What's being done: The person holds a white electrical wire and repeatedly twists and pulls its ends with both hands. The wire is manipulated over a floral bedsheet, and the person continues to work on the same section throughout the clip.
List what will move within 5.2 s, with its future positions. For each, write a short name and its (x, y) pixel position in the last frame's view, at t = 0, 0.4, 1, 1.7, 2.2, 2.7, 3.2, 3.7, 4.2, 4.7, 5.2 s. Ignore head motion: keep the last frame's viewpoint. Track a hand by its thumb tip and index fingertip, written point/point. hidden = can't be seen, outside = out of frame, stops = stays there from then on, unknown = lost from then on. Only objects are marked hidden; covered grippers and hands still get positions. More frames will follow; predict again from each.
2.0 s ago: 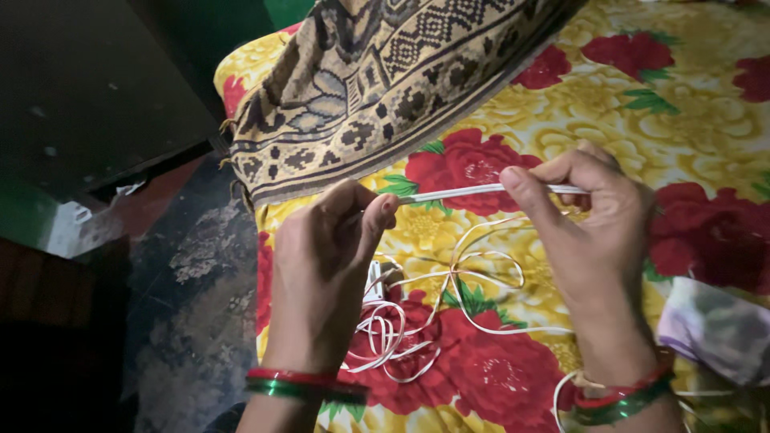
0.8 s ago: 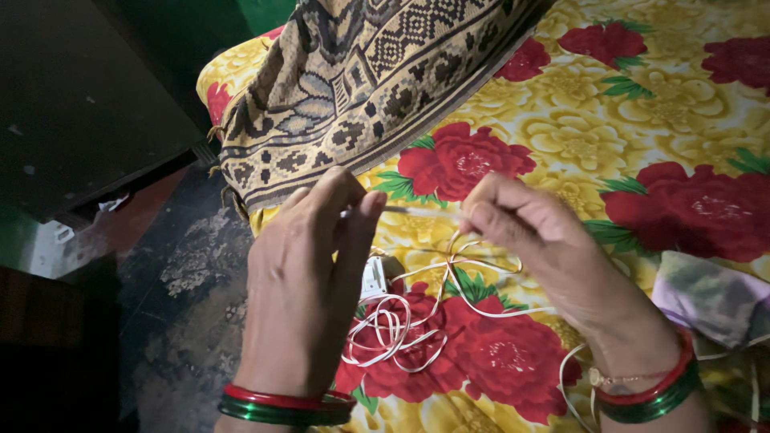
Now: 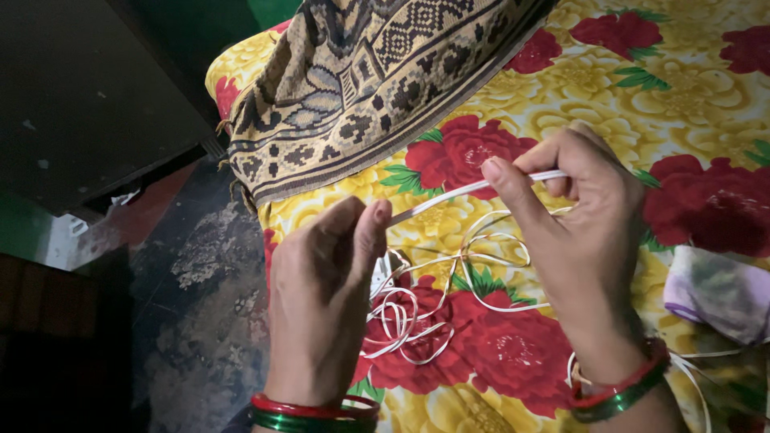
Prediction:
white electrical wire with socket box: (443, 198) (417, 182) (421, 184) (437, 158) (430, 147) (435, 148) (418, 163) (426, 126) (433, 147) (427, 173) (394, 182)
left hand: (389, 208)/(361, 255) (351, 201)/(344, 245) (375, 175)/(343, 221) (355, 129)/(329, 189) (356, 114)/(317, 176) (354, 112)/(313, 177) (357, 129)/(317, 186) (356, 83)/(330, 121) (365, 119)/(327, 159) (365, 152)/(339, 179) (346, 165)/(325, 190)
right hand: (492, 167)/(525, 184) (467, 144)/(504, 171) (446, 144)/(482, 167) (495, 123)/(528, 160) (489, 120)/(527, 147) (499, 115)/(532, 157) (469, 131)/(512, 164) (492, 107)/(536, 135) (491, 117)/(538, 141) (477, 141)/(514, 162) (431, 152)/(469, 177)

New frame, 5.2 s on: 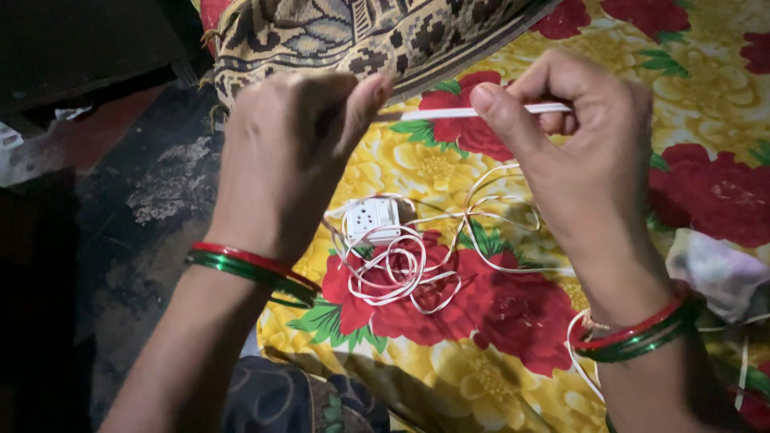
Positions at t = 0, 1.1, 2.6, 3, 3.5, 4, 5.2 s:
white electrical wire with socket box: (433, 114) (484, 118) (480, 119) (497, 116) (514, 116) (494, 120) (482, 128)
left hand: (387, 85)/(353, 116) (431, 107)/(386, 141) (473, 82)/(437, 106) (459, 95)/(417, 147) (490, 99)/(448, 135) (446, 101)/(409, 132) (429, 115)/(379, 171)
right hand: (480, 86)/(514, 120) (536, 78)/(580, 117) (503, 99)/(505, 133) (547, 85)/(546, 119) (551, 85)/(568, 107) (554, 92)/(569, 115) (529, 123)/(533, 129)

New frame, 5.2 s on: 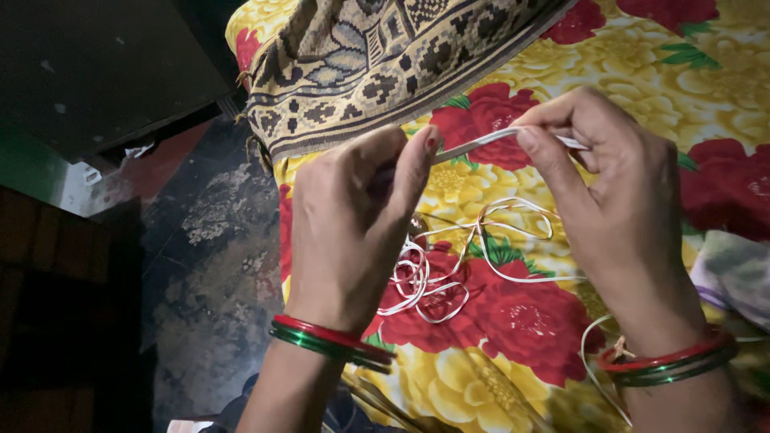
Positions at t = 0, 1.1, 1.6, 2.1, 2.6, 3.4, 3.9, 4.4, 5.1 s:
white electrical wire with socket box: (479, 142) (424, 154) (377, 170) (348, 152) (374, 171) (387, 188) (430, 156) (422, 145) (476, 116)
left hand: (423, 134)/(380, 192) (361, 168)/(328, 198) (305, 158)/(269, 208) (258, 128)/(231, 171) (293, 157)/(273, 192) (358, 178)/(324, 213) (363, 178)/(358, 207) (358, 167)/(333, 192) (409, 88)/(371, 155)
right hand: (528, 133)/(534, 138) (477, 111)/(521, 138) (439, 143)/(478, 162) (433, 131)/(474, 155) (446, 150)/(479, 164) (410, 170)/(420, 178) (498, 112)/(515, 123) (495, 112)/(514, 125) (546, 94)/(573, 134)

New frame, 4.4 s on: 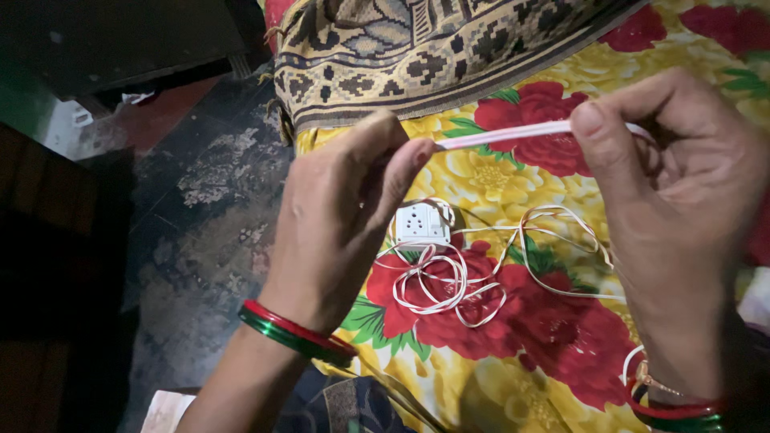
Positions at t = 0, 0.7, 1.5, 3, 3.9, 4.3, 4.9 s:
white electrical wire with socket box: (503, 135) (564, 114) (621, 74) (509, 74) (488, 139) (515, 120) (549, 137)
left hand: (431, 147)/(396, 171) (512, 71)/(449, 137) (519, 27)/(485, 117) (430, 90)/(421, 142) (466, 114)/(440, 172) (471, 113)/(456, 177) (519, 135)/(495, 158)
right hand: (586, 112)/(605, 128) (634, 103)/(652, 149) (747, 36)/(752, 118) (586, 65)/(601, 108) (514, 146)/(518, 154) (558, 117)/(578, 108) (588, 128)/(560, 156)

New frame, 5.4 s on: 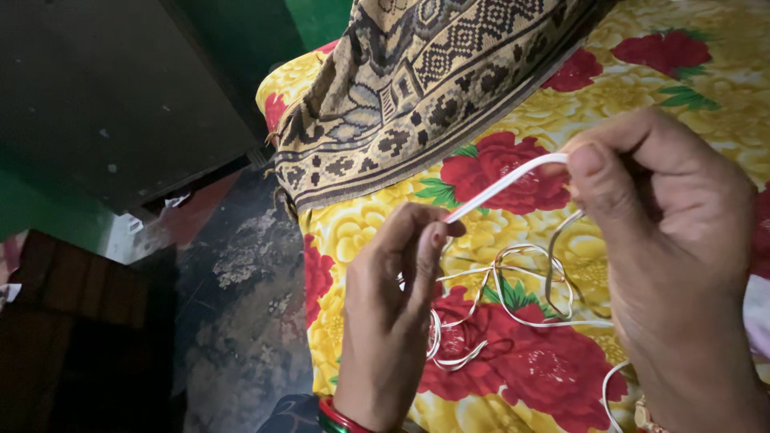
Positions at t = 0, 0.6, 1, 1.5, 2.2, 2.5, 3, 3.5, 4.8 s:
white electrical wire with socket box: (503, 183) (485, 191) (463, 203) (423, 178) (339, 149) (356, 143) (369, 106) (368, 142) (400, 147)
left hand: (441, 229)/(450, 237) (420, 196)/(423, 226) (386, 183)/(388, 237) (353, 165)/(337, 220) (264, 109)/(252, 159) (285, 106)/(264, 160) (272, 80)/(252, 147) (260, 50)/(257, 134) (261, 58)/(249, 162)
right hand: (582, 155)/(576, 162) (544, 184)/(569, 194) (541, 185)/(562, 200) (492, 147)/(513, 179) (418, 175)/(414, 161) (426, 167)/(427, 145) (464, 111)/(492, 107) (476, 129)/(499, 208) (546, 89)/(674, 198)

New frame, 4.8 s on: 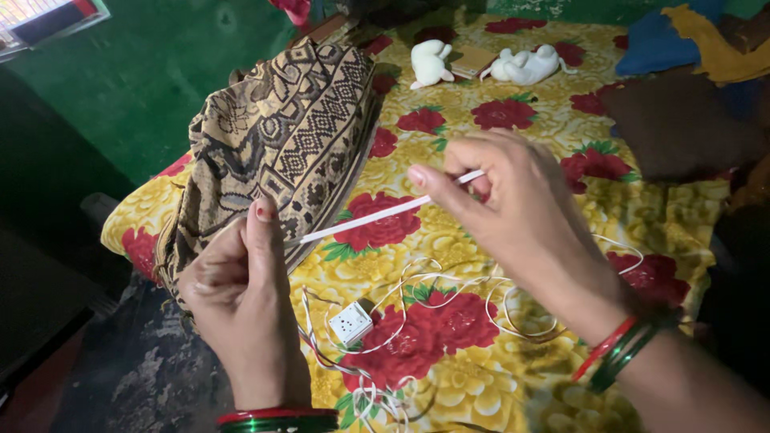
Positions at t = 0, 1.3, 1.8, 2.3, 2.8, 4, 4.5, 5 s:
white electrical wire with socket box: (366, 220) (379, 185) (451, 213) (546, 271) (486, 266) (460, 238) (487, 243) (560, 232)
left hand: (261, 202)/(275, 264) (340, 160)/(357, 219) (369, 180)/(399, 208) (498, 216)/(505, 247) (415, 213)/(442, 275) (371, 250)/(384, 301) (386, 250)/(421, 272) (481, 243)/(489, 308)
right hand: (417, 175)/(475, 199) (399, 169)/(416, 199) (507, 191)/(518, 213) (596, 258)/(580, 279) (540, 288)/(517, 282) (537, 229)/(561, 217) (572, 216)/(613, 236) (622, 181)/(651, 197)

